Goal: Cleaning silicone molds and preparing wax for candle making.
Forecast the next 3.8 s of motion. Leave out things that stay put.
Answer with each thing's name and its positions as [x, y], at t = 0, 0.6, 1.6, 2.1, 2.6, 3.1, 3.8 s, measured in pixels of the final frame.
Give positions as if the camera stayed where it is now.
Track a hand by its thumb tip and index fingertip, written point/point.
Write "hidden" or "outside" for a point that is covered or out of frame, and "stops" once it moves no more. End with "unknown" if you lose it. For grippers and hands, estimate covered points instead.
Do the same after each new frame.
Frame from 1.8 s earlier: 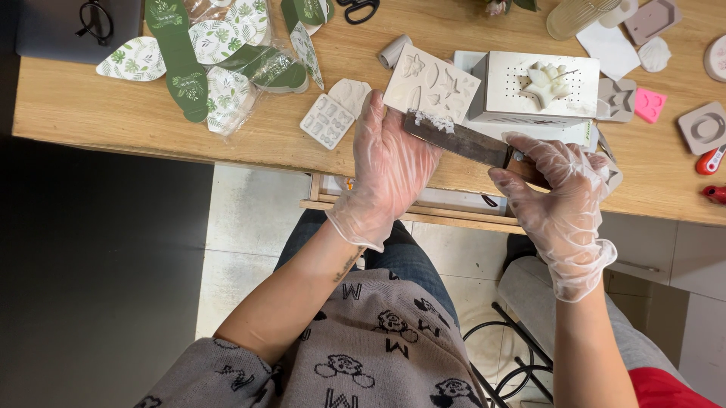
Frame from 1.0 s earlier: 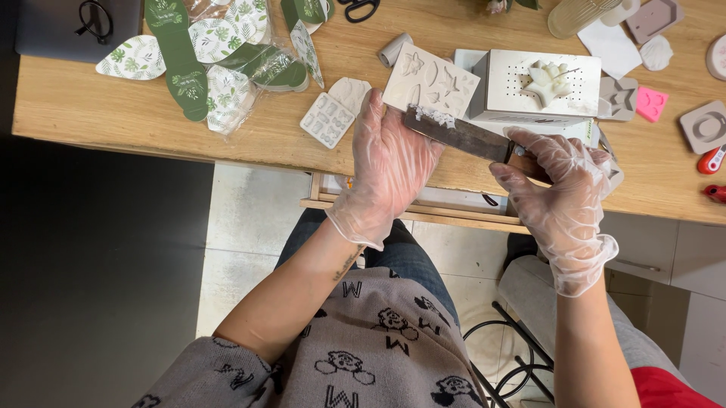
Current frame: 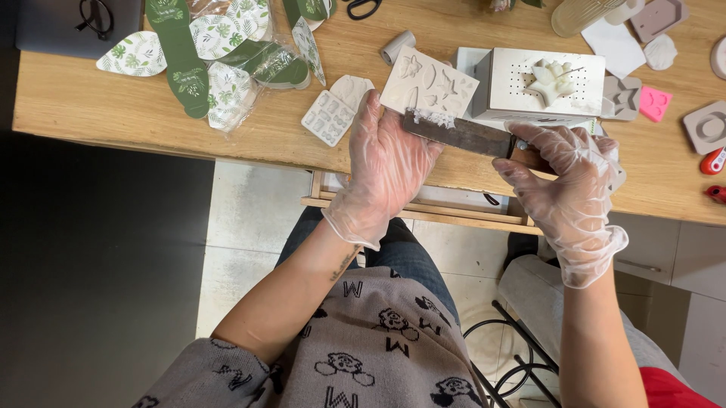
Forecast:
wooden-handled knife: [488, 141] [489, 140] [515, 137] [488, 149] [496, 141] [547, 137] [490, 163]
right hand: [489, 171]/[507, 130] [489, 170]/[508, 131] [513, 159]/[537, 125] [488, 179]/[508, 141] [496, 171]/[519, 132] [541, 166]/[573, 131] [492, 192]/[511, 154]

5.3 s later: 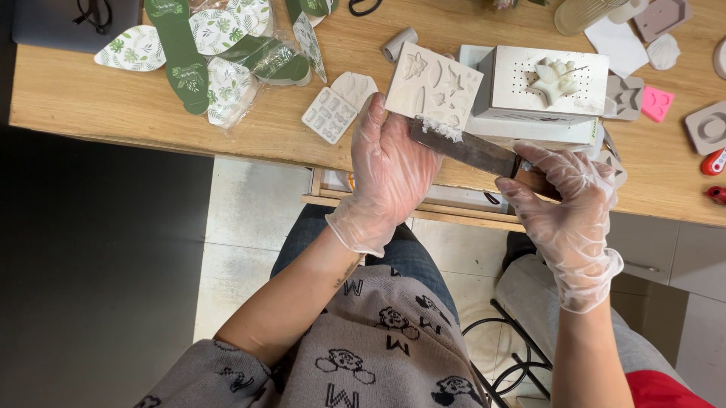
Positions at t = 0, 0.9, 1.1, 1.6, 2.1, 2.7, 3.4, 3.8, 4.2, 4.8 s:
wooden-handled knife: [493, 160] [495, 157] [495, 158] [515, 147] [507, 168] [500, 164] [499, 158] [498, 161] [510, 153] [553, 171]
right hand: [495, 189]/[515, 153] [497, 189]/[517, 153] [500, 188]/[518, 151] [512, 177]/[536, 141] [511, 197]/[528, 162] [502, 194]/[520, 157] [503, 191]/[521, 152] [501, 192]/[520, 155] [506, 185]/[531, 145] [551, 193]/[582, 158]

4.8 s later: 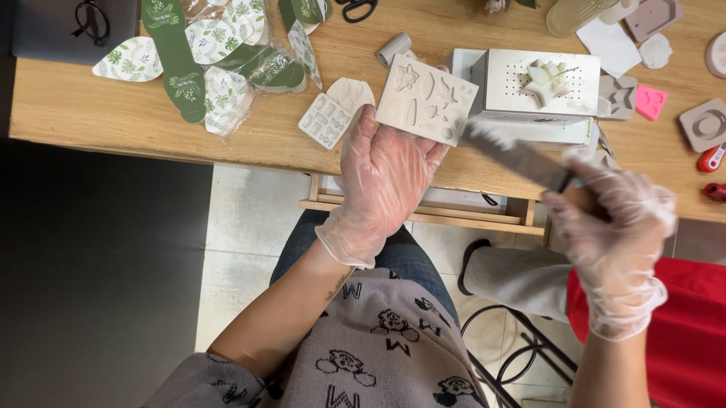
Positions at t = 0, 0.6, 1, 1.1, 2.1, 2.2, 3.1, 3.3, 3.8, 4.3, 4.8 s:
wooden-handled knife: [541, 170] [503, 178] [504, 181] [506, 181] [501, 181] [503, 179] [568, 196] [636, 220] [662, 250] [663, 259] [675, 273]
white silicone mold with star and moon shapes: [427, 100] [431, 102] [428, 110] [428, 110] [429, 111] [429, 110] [442, 133] [464, 156] [356, 185] [338, 122] [357, 133]
left hand: [367, 105]/[424, 78] [371, 108]/[434, 79] [370, 115]/[429, 86] [369, 114]/[427, 86] [371, 114]/[429, 83] [371, 115]/[428, 83] [384, 132]/[444, 110] [407, 145]/[460, 134] [329, 166]/[351, 166] [318, 89]/[336, 107] [342, 108]/[334, 103]
right hand: [541, 193]/[569, 156] [505, 208]/[523, 171] [508, 210]/[528, 172] [509, 210]/[531, 172] [503, 211]/[525, 171] [504, 211]/[525, 170] [559, 225]/[595, 191] [619, 250]/[662, 213] [650, 280]/[699, 249] [656, 292]/[701, 256] [665, 305]/[713, 278]

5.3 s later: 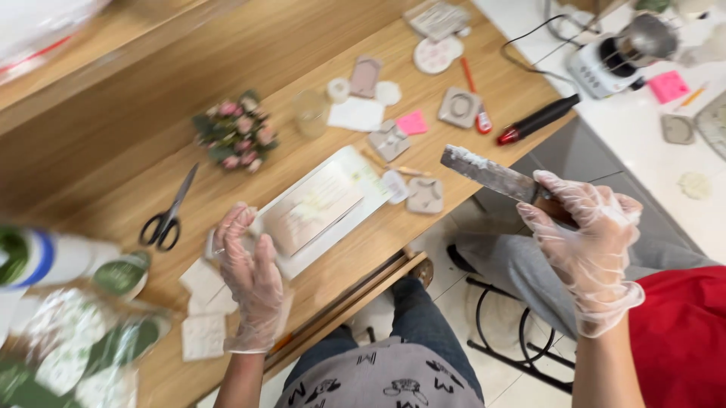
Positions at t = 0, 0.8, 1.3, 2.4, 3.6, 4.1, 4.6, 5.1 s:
wooden-handled knife: [518, 187] [634, 77] [634, 69] [631, 85] [617, 88] [609, 87] [616, 98] [644, 84]
steel melting pot with wire handle: [650, 40] [650, 40] [641, 17] [619, 33] [618, 33] [619, 30] [618, 34] [635, 27]
left hand: [264, 235]/[256, 213] [579, 78]/[559, 63] [588, 55]/[570, 89] [568, 75]/[573, 94] [569, 74]/[573, 94] [571, 71]/[577, 90] [570, 72]/[575, 90] [585, 48]/[562, 69]
right hand: [524, 212]/[538, 179] [634, 95]/[653, 82] [651, 66]/[627, 83] [642, 82]/[632, 102] [612, 110]/[635, 87] [621, 93]/[603, 101] [629, 102]/[612, 116] [655, 93]/[638, 99]

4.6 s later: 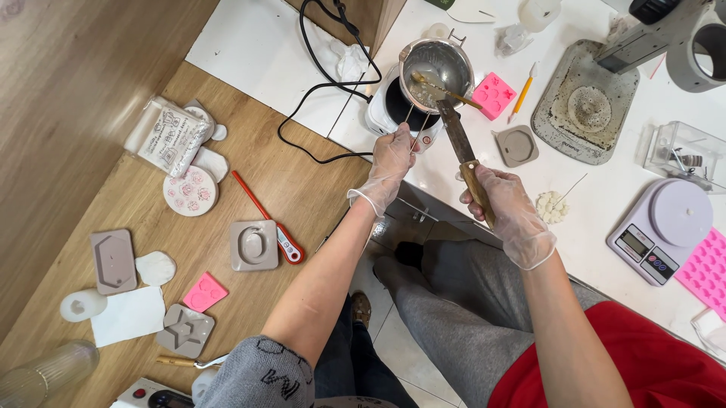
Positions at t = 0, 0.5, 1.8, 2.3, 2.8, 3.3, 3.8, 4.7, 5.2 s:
wooden-handled knife: [465, 156] [486, 147] [475, 135] [475, 138] [497, 142] [480, 143] [484, 148] [479, 136] [476, 149]
left hand: [404, 125]/[419, 145] [401, 123]/[392, 135] [469, 84]/[458, 89] [461, 75]/[453, 79] [448, 77]/[448, 74] [444, 87]/[446, 68] [442, 87]/[442, 65] [424, 93]/[449, 74] [426, 107]/[404, 117]
right hand: [479, 164]/[468, 176] [500, 164]/[486, 162] [490, 153]/[474, 156] [491, 157]/[476, 160] [506, 167]/[497, 154] [490, 166]/[483, 153] [495, 168]/[486, 160] [486, 157]/[478, 148] [490, 160]/[478, 165]

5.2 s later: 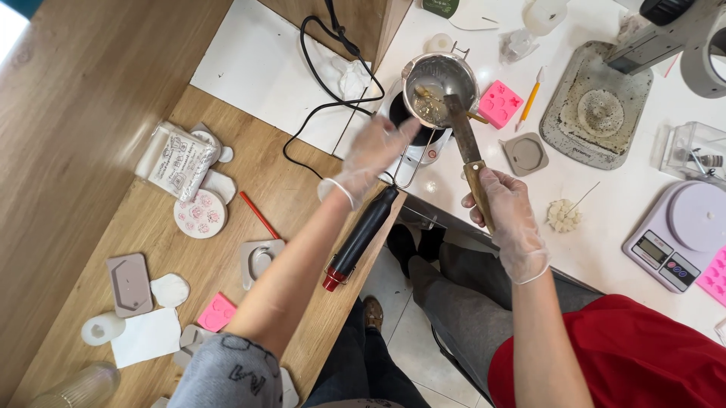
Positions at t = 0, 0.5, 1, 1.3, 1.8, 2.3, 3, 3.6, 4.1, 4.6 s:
wooden-handled knife: [472, 156] [465, 163] [478, 180] [507, 178] [458, 140] [463, 169] [455, 150] [485, 196] [468, 265] [334, 359]
steel melting pot with wire handle: [440, 90] [430, 82] [428, 81] [431, 83] [433, 83] [430, 81] [428, 79] [448, 88] stops
left hand: [418, 116]/[398, 125] [409, 120]/[433, 144] [407, 120]/[429, 145] [408, 123]/[430, 147] [410, 122]/[431, 148] [406, 121]/[429, 145] [405, 119]/[428, 145] [398, 114]/[424, 143] [339, 213]/[355, 223] outside
right hand: [486, 168]/[474, 172] [480, 174]/[471, 179] [496, 190]/[486, 197] [509, 214]/[510, 222] [471, 149]/[453, 171] [471, 182]/[461, 200] [461, 191]/[465, 152] [481, 233]/[493, 199] [467, 299]/[473, 274] [359, 384]/[346, 369]

